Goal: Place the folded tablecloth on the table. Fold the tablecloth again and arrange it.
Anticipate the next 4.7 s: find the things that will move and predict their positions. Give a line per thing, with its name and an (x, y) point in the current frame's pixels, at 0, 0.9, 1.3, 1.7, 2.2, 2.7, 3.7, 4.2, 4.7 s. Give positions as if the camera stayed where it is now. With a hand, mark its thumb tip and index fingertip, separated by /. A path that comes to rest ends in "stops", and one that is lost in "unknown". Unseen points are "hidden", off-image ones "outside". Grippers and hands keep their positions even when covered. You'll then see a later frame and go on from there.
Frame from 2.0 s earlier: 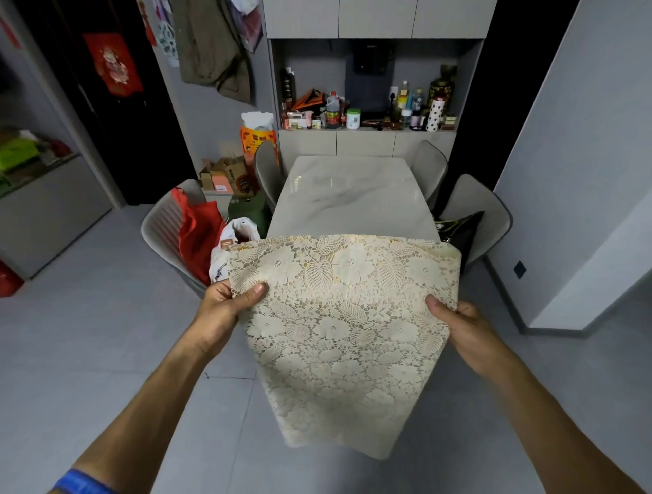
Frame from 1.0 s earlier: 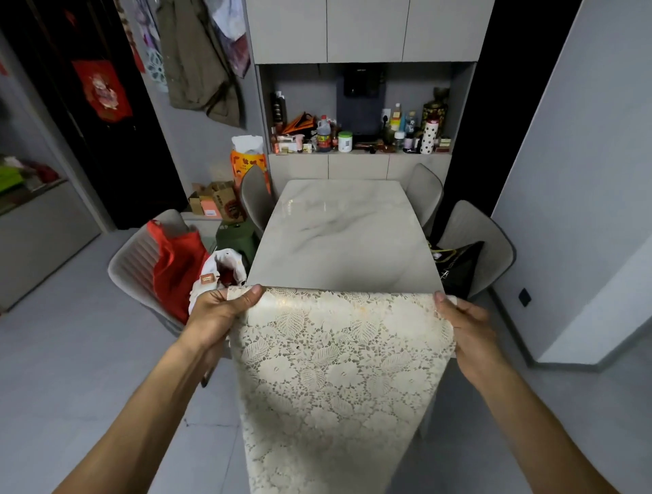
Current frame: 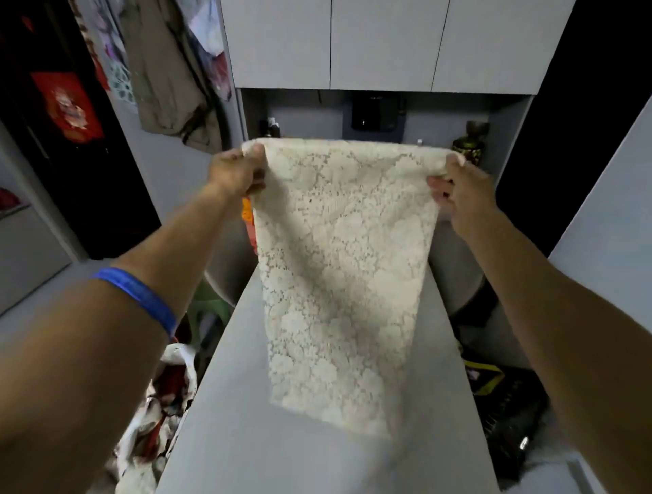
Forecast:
cream lace tablecloth: (344, 280) (319, 341) (323, 342) (322, 353) (322, 406) (315, 406) stops
left hand: (265, 149)/(266, 163) (233, 484)/(235, 477) (273, 431)/(264, 416) (247, 453)/(255, 448) outside outside/(325, 473) (476, 337)/(458, 317) (487, 298)/(470, 289) (436, 285)/(421, 282)
right hand: (446, 158)/(440, 163) (384, 491)/(385, 487) (380, 419)/(386, 406) (383, 463)/(377, 459) outside outside/(410, 493) (542, 295)/(536, 291) (492, 244)/(486, 244) (435, 238)/(428, 236)

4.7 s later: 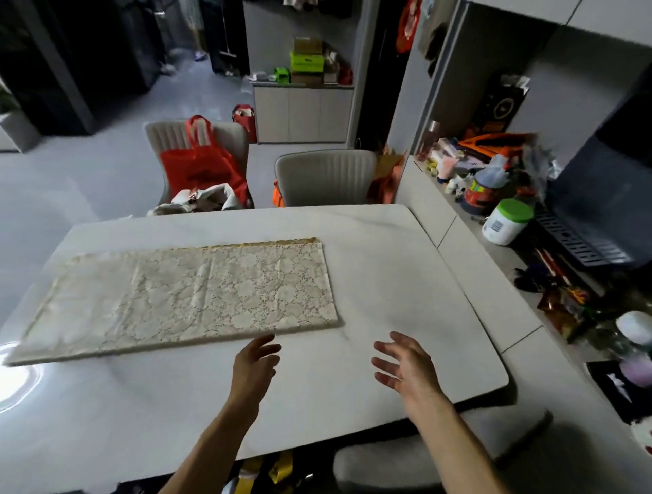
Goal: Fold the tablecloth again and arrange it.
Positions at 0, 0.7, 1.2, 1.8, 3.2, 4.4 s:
cream lace tablecloth: (188, 296) (201, 299) (233, 313) (252, 327) (273, 311) (256, 316)
left hand: (277, 359)/(278, 334) (294, 332)/(292, 315) (326, 332)/(330, 319) (344, 344)/(339, 326) (305, 337)/(288, 317) outside
right hand: (384, 345)/(388, 333) (324, 311)/(328, 312) (361, 332)/(362, 334) (370, 270)/(372, 262) (351, 319)/(342, 305) (48, 469)/(78, 406)

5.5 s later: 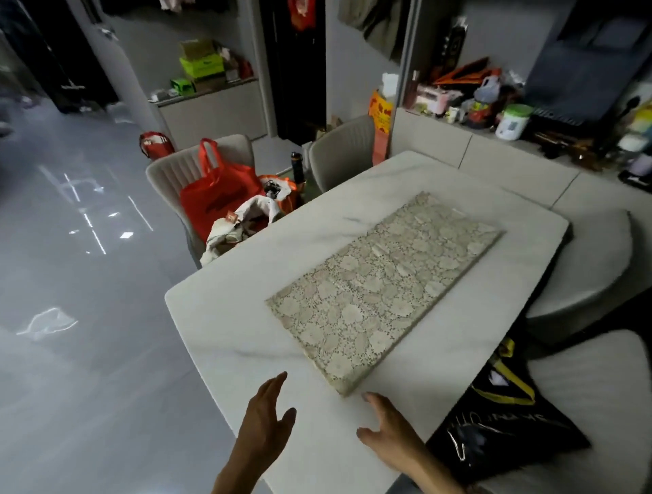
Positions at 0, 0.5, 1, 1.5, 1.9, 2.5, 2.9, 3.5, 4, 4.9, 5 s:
cream lace tablecloth: (385, 280) (385, 280) (379, 300) (358, 316) (380, 314) (380, 311) (359, 325) (359, 334) (357, 334) (350, 346) (347, 351)
left hand: (293, 410)/(284, 371) (286, 308)/(289, 291) (279, 303)/(271, 305) (262, 284)/(267, 288) (321, 264)/(320, 281) (296, 302)/(285, 298) (265, 300)/(279, 289) (308, 289)/(303, 289) (284, 307)/(281, 306) (269, 323)/(268, 319) (261, 326)/(264, 321)
right hand: (360, 427)/(364, 392) (347, 372)/(370, 369) (348, 386)/(343, 393) (350, 398)/(346, 391) (390, 353)/(386, 351) (370, 372)/(377, 386) (356, 400)/(369, 391) (381, 359)/(384, 361) (373, 373)/(374, 378) (360, 393)/(359, 412) (359, 399)/(360, 410)

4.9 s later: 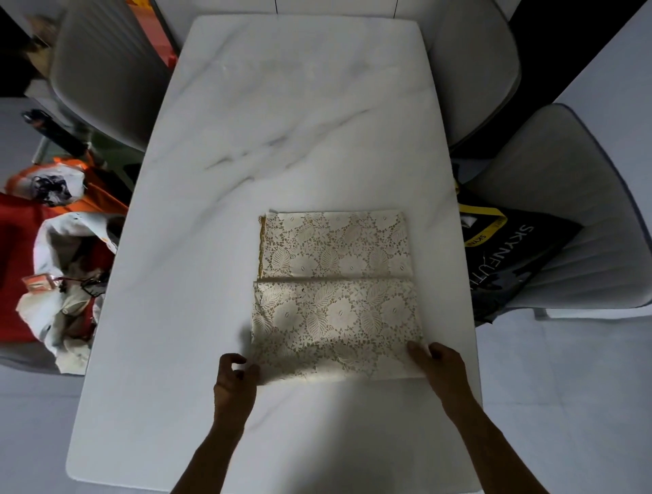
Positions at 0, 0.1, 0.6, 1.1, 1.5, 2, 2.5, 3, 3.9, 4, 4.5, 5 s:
cream lace tablecloth: (336, 297) (339, 305) (345, 304) (344, 286) (345, 289) (321, 272) (310, 295) (312, 290) (314, 288) (316, 288) (320, 298) (321, 319)
left hand: (254, 370)/(249, 368) (250, 383)/(248, 375) (231, 252)/(245, 257) (273, 313)/(258, 290) (268, 305)/(274, 286) (311, 384)/(334, 380) (276, 383)/(261, 331) (295, 372)/(299, 361) (296, 369)/(303, 352) (299, 360)/(310, 332) (297, 397)/(304, 374) (269, 375)/(298, 341)
right hand: (409, 345)/(429, 365) (413, 350)/(423, 359) (458, 274)/(443, 279) (404, 307)/(415, 298) (403, 298)/(407, 280) (405, 294)/(395, 296) (319, 355)/(323, 340) (311, 329)/(311, 330) (320, 309)/(319, 309) (329, 304)/(331, 304) (331, 365)/(328, 336) (384, 392)/(353, 363)

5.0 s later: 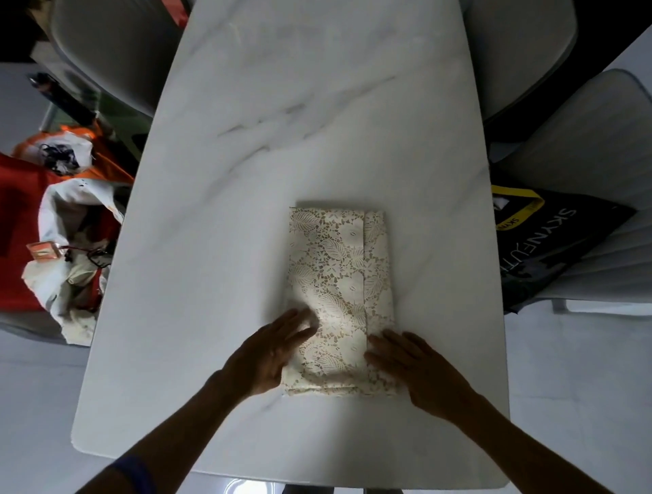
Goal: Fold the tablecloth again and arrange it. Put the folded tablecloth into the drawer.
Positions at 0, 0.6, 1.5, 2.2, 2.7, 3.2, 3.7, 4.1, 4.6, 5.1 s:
cream lace tablecloth: (338, 300) (340, 292) (331, 304) (341, 335) (341, 321) (337, 315) (339, 312) (349, 366) outside outside
left hand: (282, 357)/(313, 323) (296, 342)/(297, 343) (283, 330)/(297, 312) (295, 346)/(293, 335) (295, 301)/(289, 320) (288, 296)/(284, 308) (291, 284)/(275, 294) (293, 325)/(296, 349) outside unknown
right hand: (403, 380)/(371, 348) (388, 346)/(387, 353) (369, 360)/(353, 322) (382, 321)/(378, 312) (379, 298)/(390, 283) (324, 315)/(327, 284) (365, 311)/(375, 279) (393, 340)/(395, 338) (291, 421)/(290, 392) outside

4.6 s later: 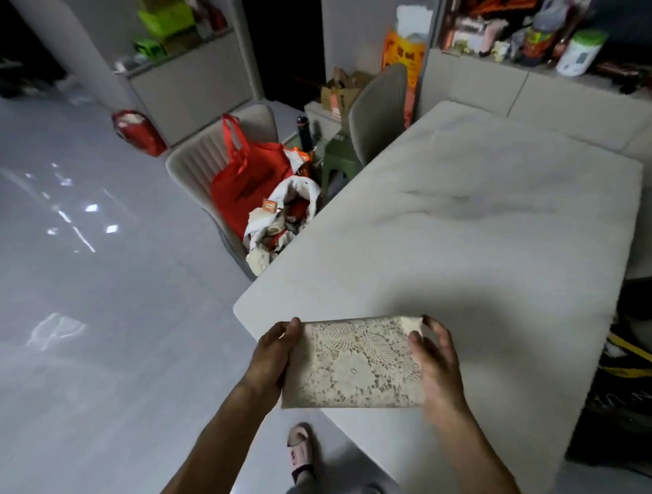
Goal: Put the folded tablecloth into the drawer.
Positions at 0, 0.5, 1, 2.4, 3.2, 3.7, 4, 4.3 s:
cream lace tablecloth: (354, 363) (26, 423) outside outside outside outside outside outside
left hand: (290, 319)/(301, 333) outside outside outside outside outside outside outside
right hand: (402, 334)/(411, 319) (110, 391)/(89, 366) outside outside outside outside unknown

